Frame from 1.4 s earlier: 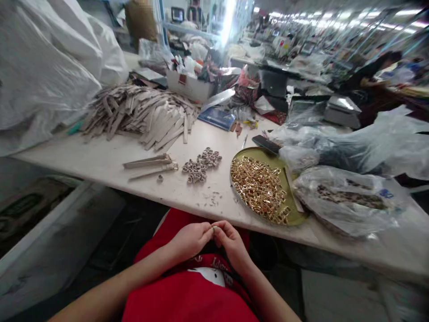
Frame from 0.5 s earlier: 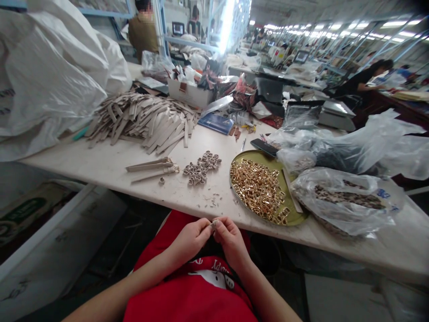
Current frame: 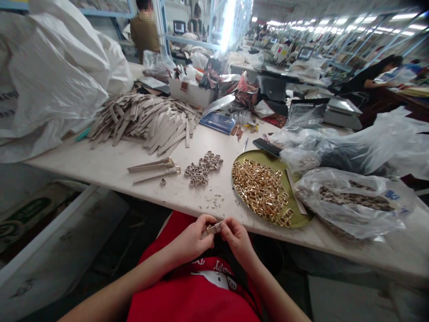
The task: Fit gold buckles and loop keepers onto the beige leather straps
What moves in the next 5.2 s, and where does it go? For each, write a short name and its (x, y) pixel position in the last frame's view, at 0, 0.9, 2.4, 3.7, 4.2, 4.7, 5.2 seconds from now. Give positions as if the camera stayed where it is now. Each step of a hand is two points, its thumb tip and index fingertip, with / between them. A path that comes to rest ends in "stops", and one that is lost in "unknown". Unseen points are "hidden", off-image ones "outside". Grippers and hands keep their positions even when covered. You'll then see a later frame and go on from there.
beige leather strap with gold buckle: (213, 230) (212, 243) (209, 260) (207, 254) (204, 262) (203, 252) (205, 248)
left hand: (214, 236)/(217, 226) (212, 250)/(217, 253) (211, 255)/(213, 238) (210, 258)/(210, 253) (207, 263)/(208, 256) (205, 250)/(208, 240) (205, 245)/(199, 256)
right hand: (220, 225)/(222, 231) (215, 246)/(222, 260) (211, 262)/(206, 254) (209, 252)/(208, 255) (206, 262)/(210, 269) (207, 252)/(208, 256) (209, 247)/(210, 251)

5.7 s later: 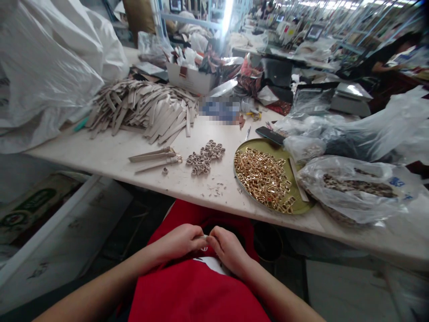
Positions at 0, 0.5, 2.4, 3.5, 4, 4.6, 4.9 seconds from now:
beige leather strap with gold buckle: (206, 238) (207, 237) (150, 149) stops
beige leather strap: hidden hidden (167, 126) (185, 174) (197, 187) (205, 196) (205, 196)
beige loop keeper: hidden hidden hidden (211, 163) (215, 174) (217, 184) (218, 185)
left hand: (210, 240)/(201, 248) (208, 242)/(203, 247) (165, 132)/(165, 132) (186, 177)/(186, 180) (200, 185)/(200, 193) (207, 198)/(210, 204) (205, 199)/(207, 206)

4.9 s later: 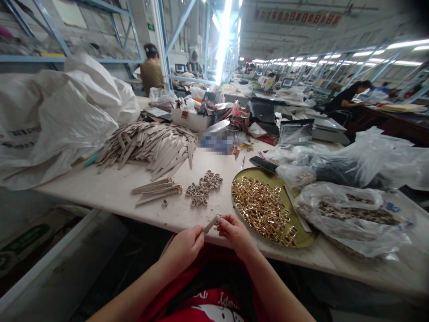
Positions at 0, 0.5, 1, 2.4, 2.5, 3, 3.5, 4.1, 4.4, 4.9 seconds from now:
beige leather strap: (205, 231) (205, 233) (209, 242) (208, 226) (206, 226) (209, 233) (212, 237) (213, 243) (215, 253) (202, 227)
beige loop keeper: (218, 218) (216, 223) (215, 237) (205, 230) (204, 230) hidden hidden hidden hidden hidden
gold buckle: hidden hidden hidden (221, 228) (220, 225) (221, 226) (223, 227) (212, 250) (210, 254) hidden
left hand: (205, 234)/(208, 242) (203, 236)/(201, 248) (210, 242)/(213, 233) (222, 228)/(219, 229) (220, 228)/(218, 228) (216, 235)/(215, 241) (212, 238)/(211, 251) (216, 245)/(211, 257) (218, 257)/(208, 267) (204, 229)/(206, 229)
right hand: (220, 220)/(220, 223) (217, 228)/(218, 224) (216, 241)/(215, 238) (225, 231)/(220, 222) (221, 236)/(217, 221) (218, 233)/(217, 231) (225, 226)/(225, 223) (217, 242)/(216, 248) (215, 254)/(219, 260) (211, 205)/(211, 206)

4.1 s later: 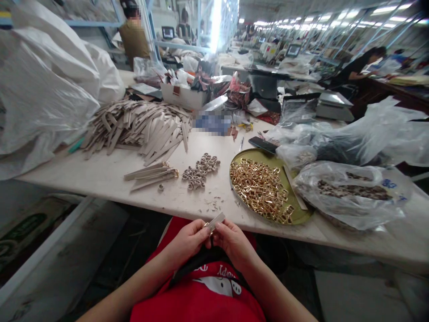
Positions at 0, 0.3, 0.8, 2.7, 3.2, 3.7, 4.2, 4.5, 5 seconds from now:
beige leather strap: (210, 225) (213, 234) (199, 210) hidden hidden hidden (217, 207) (214, 208) (214, 213)
beige loop keeper: hidden hidden hidden hidden hidden (302, 183) (226, 204) (220, 205) (219, 211)
left hand: (214, 227)/(209, 238) (216, 238)/(206, 247) (202, 212)/(204, 212) unknown
right hand: (215, 224)/(214, 230) (213, 235)/(217, 240) (209, 188)/(209, 189) (333, 188)/(330, 186) (328, 185)/(325, 184) (300, 181)/(298, 188) (229, 203)/(226, 198) (223, 207)/(223, 202) (222, 210)/(220, 208)

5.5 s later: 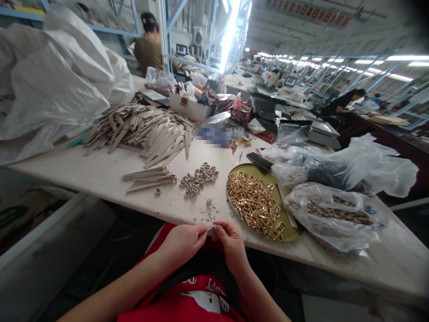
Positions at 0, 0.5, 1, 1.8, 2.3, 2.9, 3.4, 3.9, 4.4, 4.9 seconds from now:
beige leather strap: (209, 229) (209, 233) (213, 236) (207, 235) (210, 254) (206, 250) (207, 249) (207, 257) (207, 263) (207, 251)
gold buckle: hidden hidden hidden (207, 234) (209, 246) (218, 246) (222, 242) (219, 253) (219, 260) (217, 246)
beige loop keeper: (212, 227) (210, 232) hidden hidden hidden (204, 252) (206, 249) (207, 257) (207, 264) hidden
left hand: (206, 232)/(202, 241) (208, 233)/(204, 242) (213, 236)/(212, 246) (209, 238)/(211, 236) (211, 246)/(203, 243) (208, 257)/(212, 252) (209, 248)/(205, 251) (211, 257)/(206, 261) (212, 264)/(206, 268) (211, 251)/(206, 254)
right hand: (216, 227)/(214, 225) (214, 230)/(212, 230) (216, 234)/(215, 234) (213, 233)/(210, 238) (212, 247)/(207, 249) (208, 247)/(211, 242) (213, 241)/(214, 244) (212, 254)/(212, 253) (211, 260)/(209, 260) (210, 251)/(206, 245)

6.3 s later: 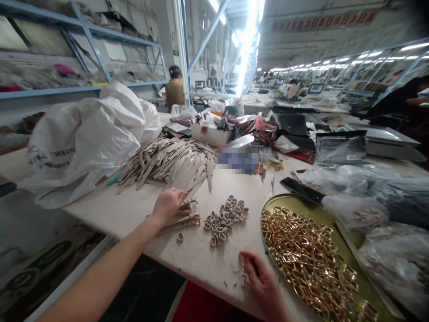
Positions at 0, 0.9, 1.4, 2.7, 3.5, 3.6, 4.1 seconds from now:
beige leather strap: (191, 191) (222, 267) (242, 303) (255, 283) (254, 299) (256, 302) (256, 308)
left hand: (187, 195)/(184, 198) (225, 268)/(226, 276) (245, 304)/(245, 321) (246, 284)/(246, 263) (257, 311)/(246, 320) (259, 316)/outside (262, 318)/outside
right hand: (245, 258)/(241, 252) (244, 258)/(238, 255) (259, 291)/(259, 289) (272, 306)/(254, 290) (324, 270)/(321, 268) (324, 270)/(326, 267) (329, 279)/(330, 280)

